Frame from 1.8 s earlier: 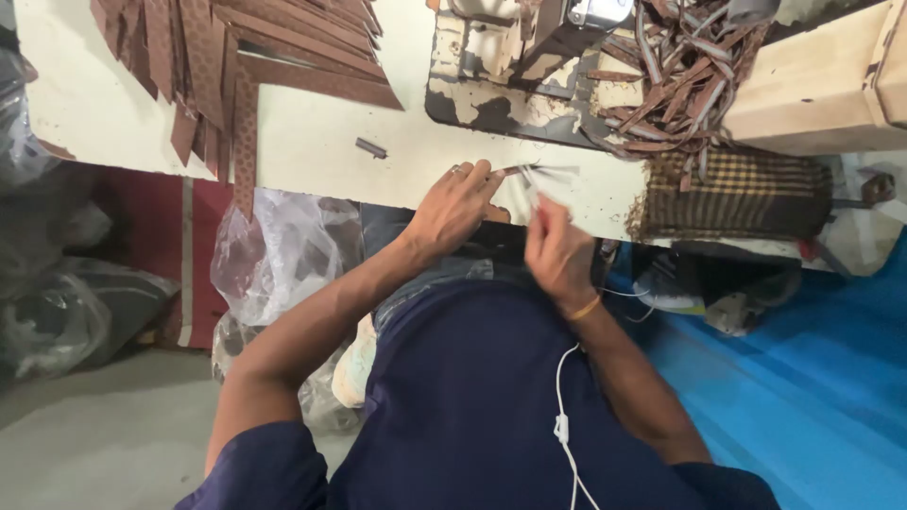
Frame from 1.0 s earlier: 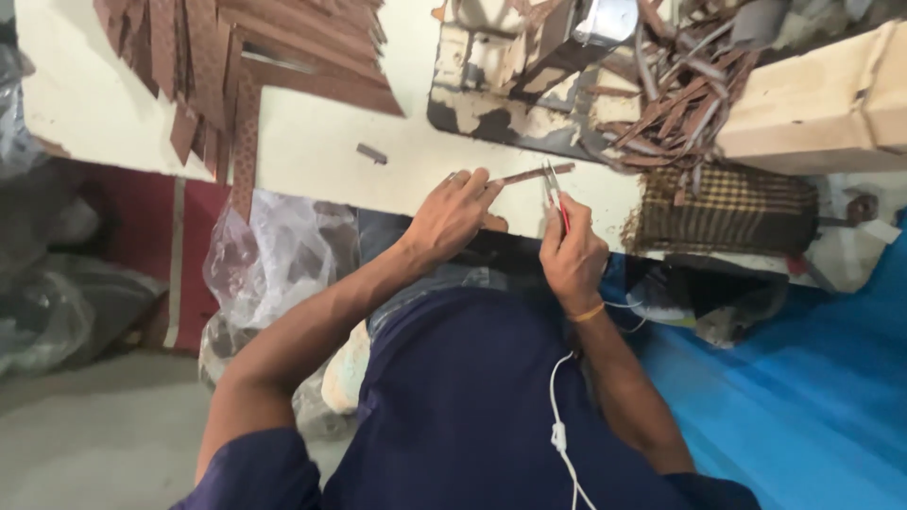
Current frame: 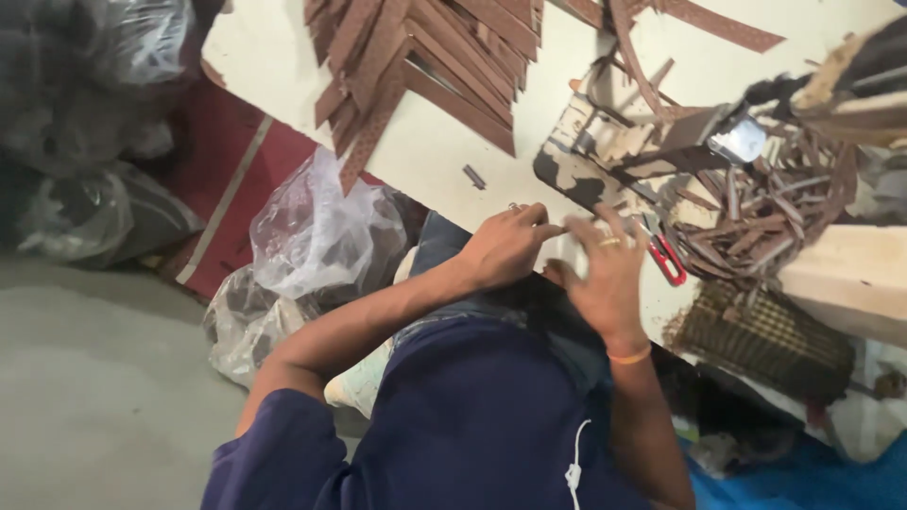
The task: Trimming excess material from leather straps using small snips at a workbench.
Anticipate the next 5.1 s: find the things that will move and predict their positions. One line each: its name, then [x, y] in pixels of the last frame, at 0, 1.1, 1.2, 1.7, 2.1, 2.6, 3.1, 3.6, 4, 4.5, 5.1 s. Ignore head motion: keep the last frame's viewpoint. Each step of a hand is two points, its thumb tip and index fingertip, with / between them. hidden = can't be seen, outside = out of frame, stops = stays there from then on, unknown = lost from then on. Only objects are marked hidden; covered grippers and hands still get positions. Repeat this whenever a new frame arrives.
thin brown leather strip: [570, 227] [625, 221] [637, 222] [646, 222] [638, 255] [678, 250] [674, 263] [676, 259] [757, 211] [756, 156] [728, 153]
V-shaped patterned leather strap: [404, 74] [555, 212] [612, 259] [622, 268] [621, 243] [629, 291] [626, 304] [625, 301] [676, 250] [722, 153] [710, 146]
left hand: [541, 251]/[564, 228] [544, 205]/[547, 201] [589, 243]/[589, 232] [597, 246]/[603, 241] [596, 224]/[597, 213] [605, 289]/[606, 272] [599, 292]/[589, 281] [603, 283]/[596, 274] [652, 236]/[643, 214] [701, 144]/[681, 124] [686, 137]/[674, 115]
right hand: [551, 260]/[568, 223] [604, 248]/[599, 235] [601, 253]/[597, 234] [602, 261]/[599, 243] [608, 292]/[598, 279] [633, 263]/[631, 252] [632, 259]/[654, 259] [633, 250]/[656, 248] [642, 262]/[680, 229] [696, 173]/[727, 134] [682, 166]/[724, 136]

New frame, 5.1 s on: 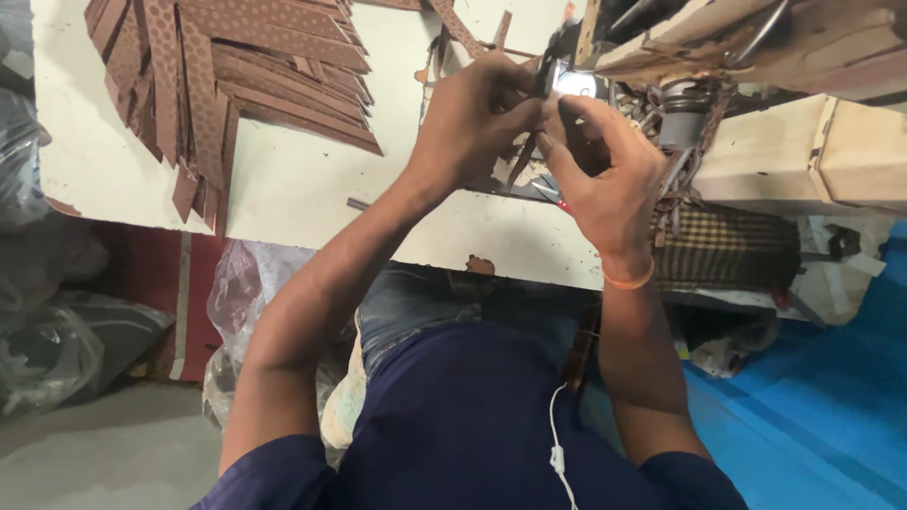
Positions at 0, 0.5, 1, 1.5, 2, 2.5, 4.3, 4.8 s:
red-handled thread snips: [558, 201] [558, 201] [558, 201] [562, 216] [527, 223] [507, 190] [504, 203] [504, 203]
thin brown leather strip: [526, 153] [530, 169] [534, 177] [484, 130] [484, 130] [484, 130] [526, 58] [520, 49]
V-shaped patterned leather strap: [556, 116] [564, 104] [566, 106] [555, 127] [555, 127] [555, 127] [540, 18] [502, 79]
left hand: [543, 105]/[527, 84] [541, 112]/[535, 56] [541, 116]/[548, 66] [511, 139]/[492, 87] [461, 139]/[450, 91] [411, 65]/[405, 44] [515, 0]/[517, 36] [482, 168]/[499, 182]
right hand: [545, 138]/[570, 98] [558, 127]/[584, 84] [560, 136]/[587, 90] [554, 227]/[573, 203] [529, 193]/[512, 204] [499, 198]/[505, 206] outside [605, 142]/[607, 137]

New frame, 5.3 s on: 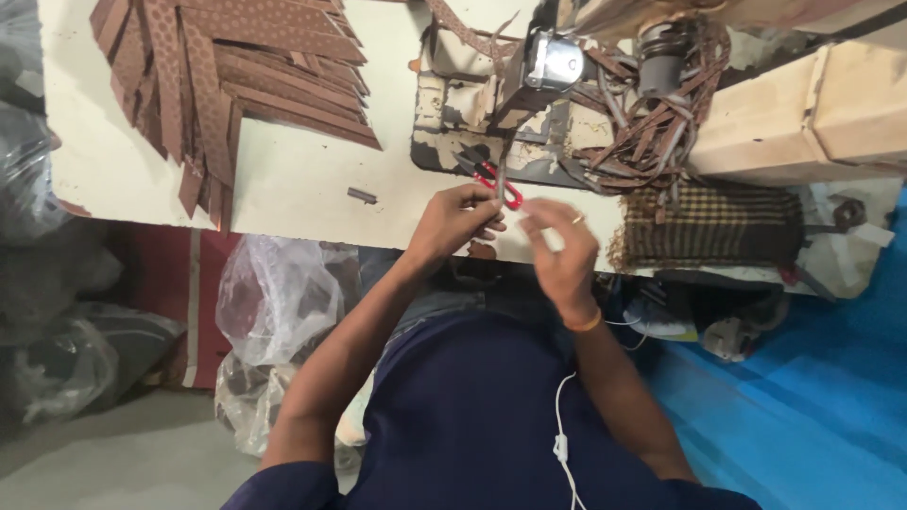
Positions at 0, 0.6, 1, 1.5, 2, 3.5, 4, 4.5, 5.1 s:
red-handled thread snips: [493, 178] [486, 176] [577, 159] [503, 222] [523, 210] [569, 188] [586, 195] stops
thin brown leather strip: [502, 177] [467, 187] [473, 194] [486, 200] [491, 196] [494, 196] [523, 214] [522, 237] [567, 179]
V-shaped patterned leather strap: hidden hidden hidden hidden hidden hidden [233, 45] [247, 73] [524, 231]
left hand: [498, 205]/[501, 208] [434, 232]/[452, 202] [439, 230]/[456, 199] [452, 234]/[465, 204] [450, 234]/[463, 203] [450, 232]/[463, 203] [302, 80]/[292, 71] [258, 92]/[257, 89] [491, 214]/[501, 208]
right hand: [522, 219]/[525, 206] [502, 176]/[509, 161] [559, 171]/[564, 168] [498, 225]/[504, 220] [512, 219]/[517, 217] [558, 200]/[578, 191] [510, 203]/[506, 196] [519, 206]/[510, 195] [563, 198]/[558, 190]

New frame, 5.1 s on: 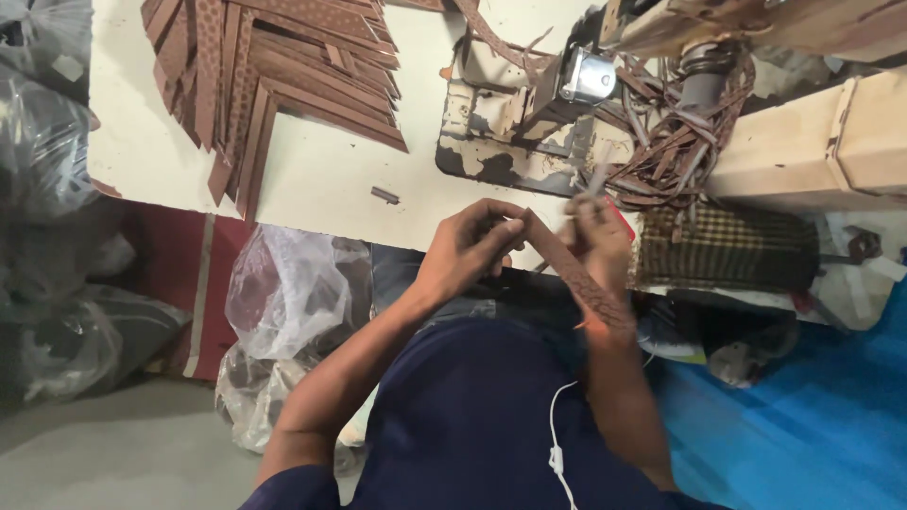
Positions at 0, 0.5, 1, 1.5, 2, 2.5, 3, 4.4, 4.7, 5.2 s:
thin brown leather strip: [590, 191] [651, 227] [513, 228] [511, 252] [578, 228] [528, 213] [524, 204] [545, 226] stops
V-shaped patterned leather strap: [546, 241] [517, 242] [508, 251] [502, 266] [506, 241] [536, 246] [545, 252] [554, 277] stops
left hand: [514, 223]/[524, 217] [493, 228]/[498, 223] [482, 228]/[486, 226] [481, 235]/[488, 235] [477, 218]/[483, 220] [505, 229]/[510, 227] [517, 232]/[527, 224] [534, 259]/[526, 248] [542, 269]/[527, 256] [537, 263]/[526, 253]
right hand: [585, 210]/[580, 202] [635, 204]/[624, 207] [538, 230]/[529, 222] [528, 251]/[513, 243] [544, 222]/[558, 200] [535, 238]/[526, 225] [534, 233]/[516, 229] [551, 226]/[567, 217] [554, 223]/[576, 213] [554, 215]/[577, 209]

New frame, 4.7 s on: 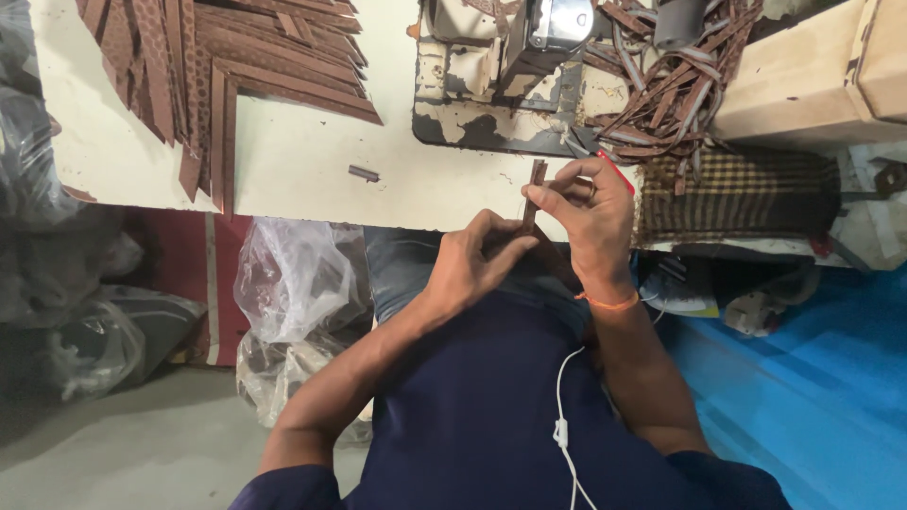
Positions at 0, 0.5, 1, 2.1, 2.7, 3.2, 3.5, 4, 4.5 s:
red-handled thread snips: [602, 159] [602, 159] [602, 159] [602, 159] [602, 159] [602, 159] [565, 176] [461, 140] [506, 165]
V-shaped patterned leather strap: [485, 7] [485, 7] [485, 7] [485, 7] [485, 7] [485, 7] [485, 7] [485, 7] outside
thin brown leather strip: [533, 195] [532, 190] [532, 125] [532, 80] [528, 93] [399, 69] [369, 56] [391, 53] [391, 53]
V-shaped patterned leather strap: [546, 252] [544, 245] [534, 192] [544, 45] [541, 38] [527, 68] stops
left hand: [529, 243]/[512, 231] [523, 237]/[511, 228] [516, 165]/[500, 144] [519, 56]/[504, 6] [512, 55]/[507, 16] [522, 112]/[478, 49] [466, 61]/[426, 4] [430, 112]/[420, 104] [345, 7]/outside
right hand: [537, 193]/[560, 180] [536, 185]/[559, 176] [518, 203]/[529, 154] [540, 73]/[557, 27] [537, 76]/[559, 10] [588, 191]/[608, 172] [591, 188]/[597, 180] [488, 130]/[474, 139] [503, 163]/[512, 161]

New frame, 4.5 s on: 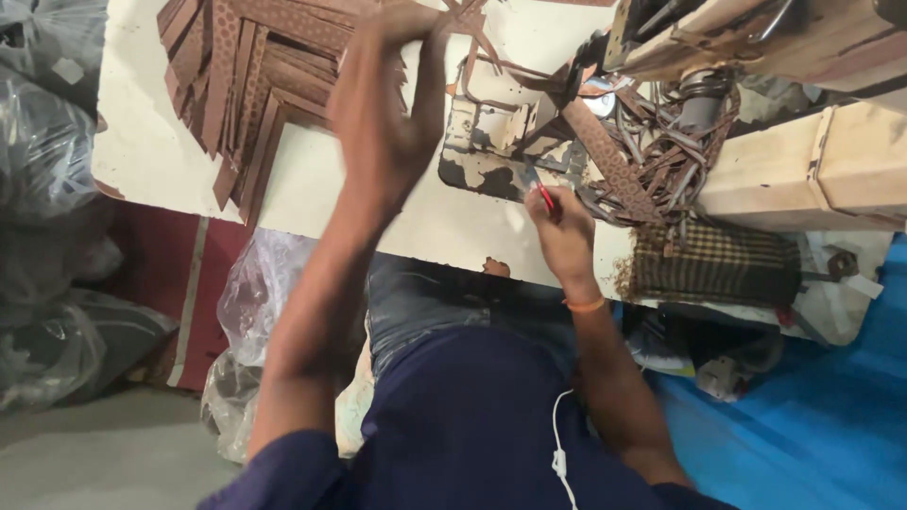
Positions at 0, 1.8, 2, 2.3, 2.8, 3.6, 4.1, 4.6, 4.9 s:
V-shaped patterned leather strap: [462, 17] [489, 3] hidden hidden hidden hidden hidden hidden hidden
thin brown leather strip: [517, 74] [577, 58] [539, 62] hidden hidden hidden hidden hidden hidden
V-shaped patterned leather strap: [581, 119] [574, 20] [527, 17] [526, 77] stops
thin brown leather strip: hidden hidden hidden [624, 185] [569, 221] [491, 234] [488, 198] [497, 227] [505, 224]
left hand: [442, 47]/[430, 32] [563, 45]/[564, 75] [523, 29]/[527, 54] [498, 142]/[512, 152] [557, 189]/[557, 182] [462, 178]/[462, 180] [455, 198]/[430, 166] [453, 245]/[475, 217] [453, 252]/[476, 223]

